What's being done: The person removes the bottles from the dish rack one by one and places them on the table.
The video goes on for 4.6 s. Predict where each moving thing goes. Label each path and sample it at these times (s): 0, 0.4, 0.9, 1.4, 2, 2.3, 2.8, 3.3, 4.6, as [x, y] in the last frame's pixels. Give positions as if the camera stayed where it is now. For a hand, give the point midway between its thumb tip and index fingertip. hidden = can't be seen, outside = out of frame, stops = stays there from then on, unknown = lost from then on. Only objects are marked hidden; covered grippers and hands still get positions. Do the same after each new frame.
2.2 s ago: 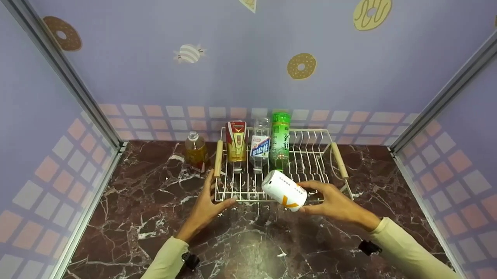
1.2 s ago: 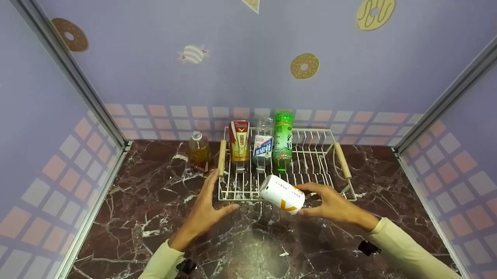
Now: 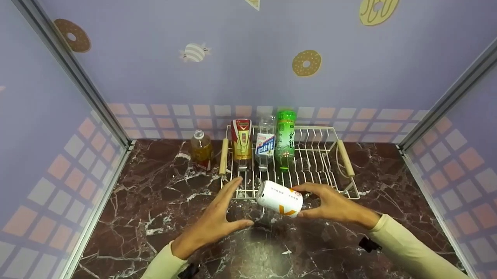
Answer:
clear bottle with white and orange label: [280, 199] [279, 203] [278, 207] [275, 212] [270, 213] [267, 215] [265, 216] [264, 216] [245, 205]
left hand: [245, 196] [252, 199] [261, 202] [267, 208] [270, 213] [270, 214] [270, 216] [270, 216] [246, 201]
right hand: [293, 200] [291, 203] [290, 205] [285, 209] [281, 211] [279, 212] [277, 212] [277, 213] [295, 195]

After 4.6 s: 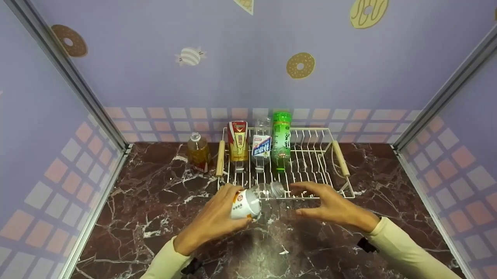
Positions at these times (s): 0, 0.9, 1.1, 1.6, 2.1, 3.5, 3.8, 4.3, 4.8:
clear bottle with white and orange label: [241, 205] [220, 193] [215, 191] [204, 190] [195, 191] [179, 171] [177, 168] stops
left hand: [243, 202] [222, 190] [217, 188] [206, 186] [194, 186] [178, 167] [175, 165] stops
right hand: [291, 196] [300, 192] [301, 192] [301, 191] stops

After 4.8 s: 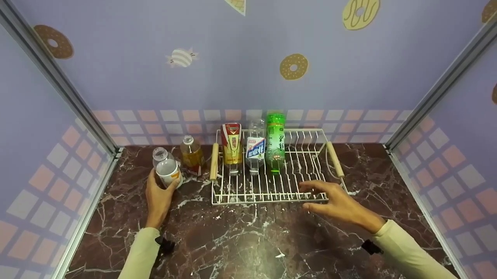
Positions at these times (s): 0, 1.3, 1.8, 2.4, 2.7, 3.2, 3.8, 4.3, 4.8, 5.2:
left hand: [164, 170] [191, 187] [209, 184] [215, 183] [217, 181] stops
right hand: [299, 191] [303, 182] [301, 175] [299, 173] [298, 172] [298, 170] [296, 164] [293, 159] [290, 151] [287, 146]

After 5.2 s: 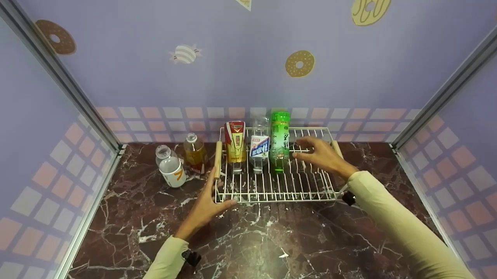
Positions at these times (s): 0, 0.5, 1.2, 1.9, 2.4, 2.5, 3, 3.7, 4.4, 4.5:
green tea bottle: [280, 140] [280, 140] [279, 141] [279, 141] [285, 140] [287, 140] [295, 143] [301, 152] [305, 155] [305, 155]
right hand: [292, 145] [288, 141] [282, 140] [281, 140] [287, 140] [288, 139] [298, 142] [304, 151] [309, 156] [309, 156]

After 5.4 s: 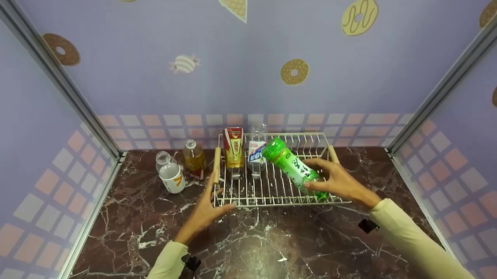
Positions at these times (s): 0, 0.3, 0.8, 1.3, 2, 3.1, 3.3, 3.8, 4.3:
green tea bottle: [295, 168] [292, 172] [289, 177] [287, 181] [287, 187] [288, 195] [288, 194] [286, 198] [283, 206]
left hand: [221, 184] [221, 184] [221, 184] [221, 184] [221, 184] [223, 189] [225, 189] [230, 192] [245, 201]
right hand: [301, 172] [301, 173] [298, 177] [298, 181] [298, 186] [298, 192] [298, 192] [297, 196] [293, 201]

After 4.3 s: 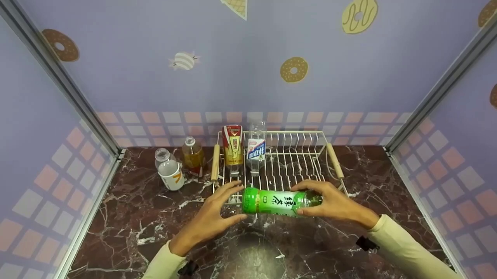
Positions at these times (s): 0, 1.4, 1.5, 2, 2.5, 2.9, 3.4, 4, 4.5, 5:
green tea bottle: [281, 203] [274, 221] [274, 222] [273, 225] [271, 227] [269, 228] [264, 226] [254, 221] [239, 214] [226, 207]
left hand: [244, 198] [262, 220] [264, 221] [266, 224] [268, 227] [268, 227] [262, 226] [254, 222] [240, 213] [225, 206]
right hand: [292, 199] [281, 217] [281, 217] [280, 219] [278, 222] [277, 223] [278, 216] [286, 209] [292, 208] [295, 206]

